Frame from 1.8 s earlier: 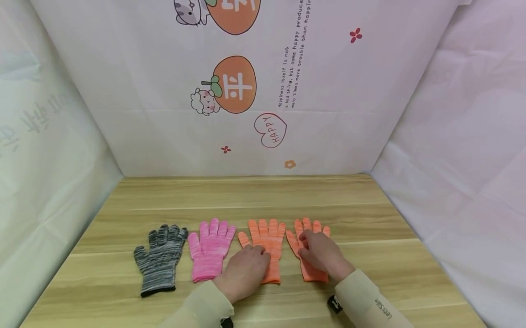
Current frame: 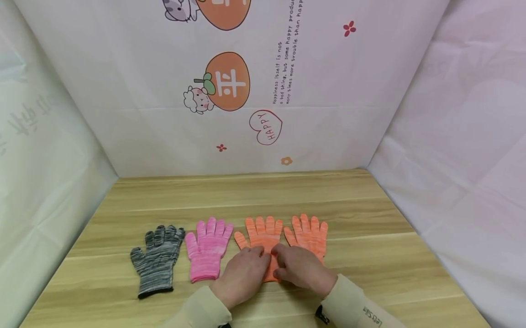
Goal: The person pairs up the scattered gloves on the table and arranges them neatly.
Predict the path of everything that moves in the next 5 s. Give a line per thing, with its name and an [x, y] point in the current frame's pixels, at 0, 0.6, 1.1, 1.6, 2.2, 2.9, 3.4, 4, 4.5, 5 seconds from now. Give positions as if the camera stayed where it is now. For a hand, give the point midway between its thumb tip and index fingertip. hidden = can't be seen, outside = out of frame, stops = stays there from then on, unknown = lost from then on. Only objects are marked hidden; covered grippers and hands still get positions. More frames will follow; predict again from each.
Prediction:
orange knit glove: [309, 245] [309, 245] [309, 245] [309, 245] [308, 246] [307, 246] [307, 246] [308, 244] [302, 237] [287, 235]
right hand: [277, 264] [294, 251] [325, 245] [325, 250] [325, 250] [326, 250] [325, 246] [323, 239] [316, 231] [302, 229]

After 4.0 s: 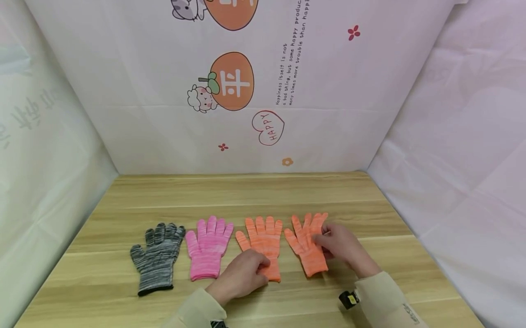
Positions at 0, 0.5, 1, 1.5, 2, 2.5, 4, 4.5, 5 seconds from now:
orange knit glove: [308, 245] [303, 238] [288, 235] [278, 237] [272, 238] [267, 239] [263, 248] stops
left hand: [274, 273] [275, 273] [270, 274] [272, 250] [262, 237] [256, 237] [251, 245] [269, 281] [266, 281]
right hand: [323, 240] [316, 232] [303, 230] [292, 231] [287, 232] [283, 234] [279, 247] [279, 249] [281, 251]

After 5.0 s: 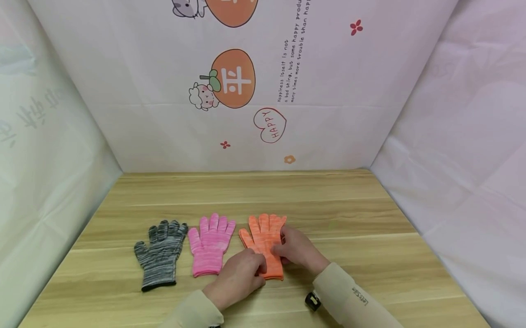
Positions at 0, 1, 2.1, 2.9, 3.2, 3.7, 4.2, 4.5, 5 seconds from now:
left hand: [268, 278] [274, 269] stops
right hand: [283, 249] [282, 248] [287, 232] [285, 227] [290, 220] [277, 215] stops

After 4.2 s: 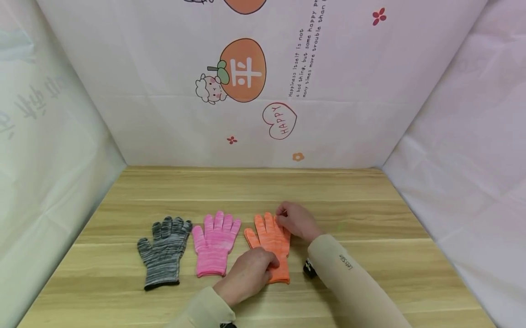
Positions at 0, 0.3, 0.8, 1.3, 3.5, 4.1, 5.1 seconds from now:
right hand: [283, 217] [286, 216] [285, 215] [286, 220] [274, 215] [271, 218] [262, 219]

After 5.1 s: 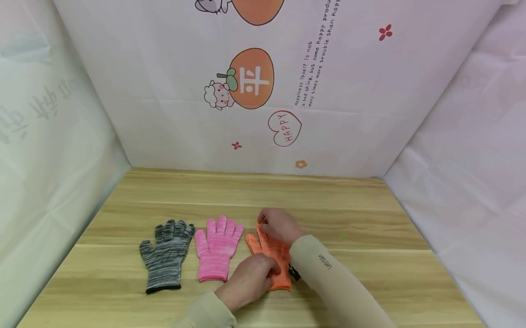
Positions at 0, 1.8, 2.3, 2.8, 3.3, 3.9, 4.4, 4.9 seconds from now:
right hand: [265, 225] [258, 230] [257, 237] [256, 238] [256, 238] [255, 236] [252, 240] [252, 242]

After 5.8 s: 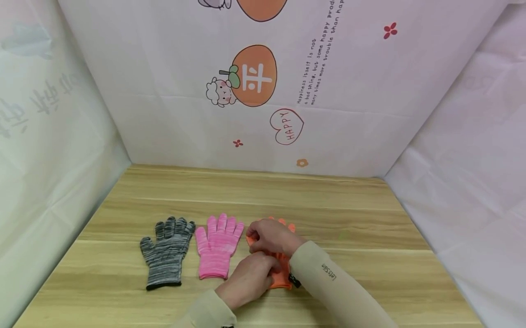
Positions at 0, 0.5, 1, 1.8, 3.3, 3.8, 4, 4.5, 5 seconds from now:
left hand: [280, 277] [281, 277] [281, 277] [282, 279] [275, 279] [276, 276] [276, 277] [268, 256] [258, 228]
right hand: [257, 245] [258, 234] [279, 238] [291, 256] [287, 264] [286, 263] [286, 264] [283, 268] [283, 269]

